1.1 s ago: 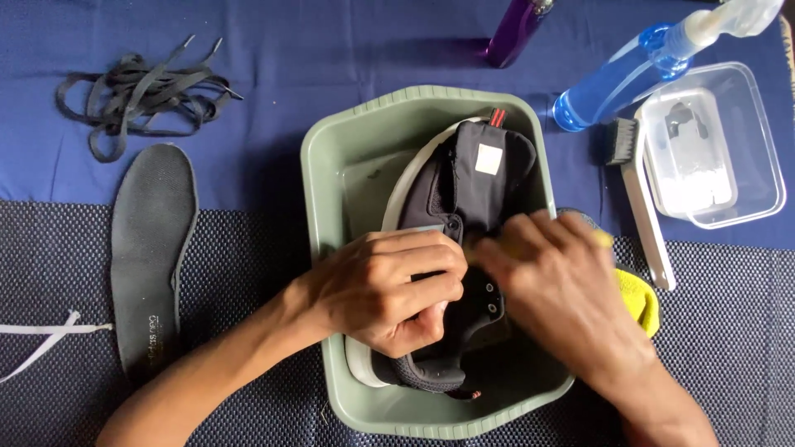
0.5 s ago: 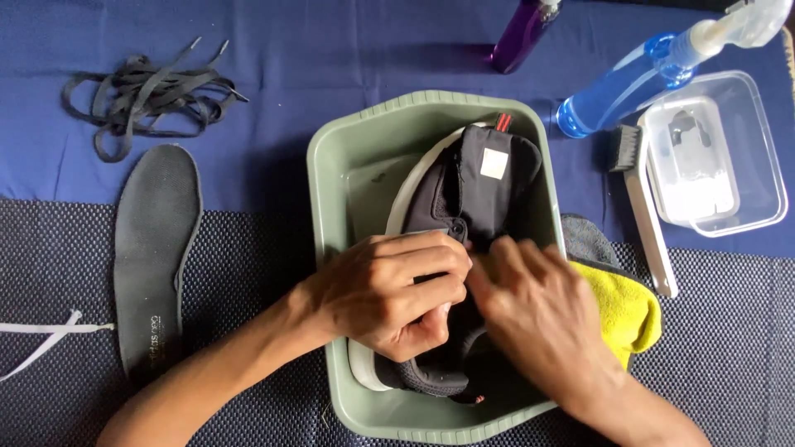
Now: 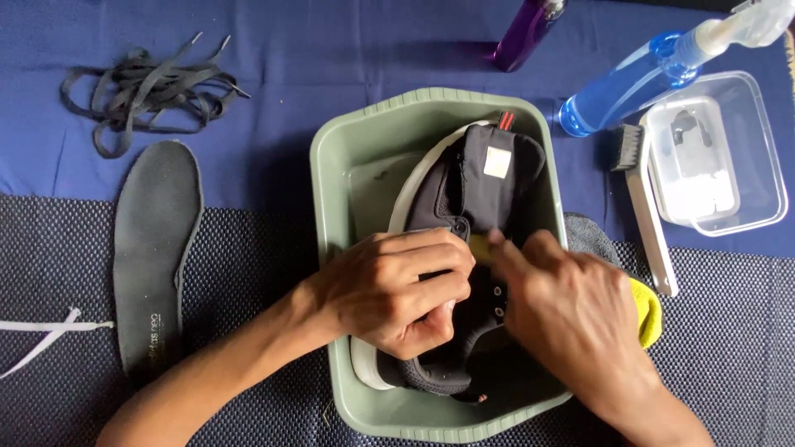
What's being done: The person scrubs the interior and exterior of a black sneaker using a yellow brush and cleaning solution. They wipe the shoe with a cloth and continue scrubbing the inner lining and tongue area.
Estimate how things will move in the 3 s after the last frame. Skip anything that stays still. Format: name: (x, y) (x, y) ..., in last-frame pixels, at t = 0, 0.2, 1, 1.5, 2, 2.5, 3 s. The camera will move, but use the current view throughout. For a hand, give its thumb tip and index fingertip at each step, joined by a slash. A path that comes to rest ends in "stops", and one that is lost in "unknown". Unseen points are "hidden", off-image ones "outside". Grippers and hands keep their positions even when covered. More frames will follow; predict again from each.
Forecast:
yellow brush: (492, 251) (531, 273) (505, 266) (515, 299) (487, 302) (505, 298) (489, 301)
right hand: (525, 280)/(492, 234) (570, 299)/(510, 255) (549, 297)/(514, 261) (546, 317)/(528, 290) (518, 316)/(484, 306) (554, 314)/(512, 294) (539, 316)/(497, 294)

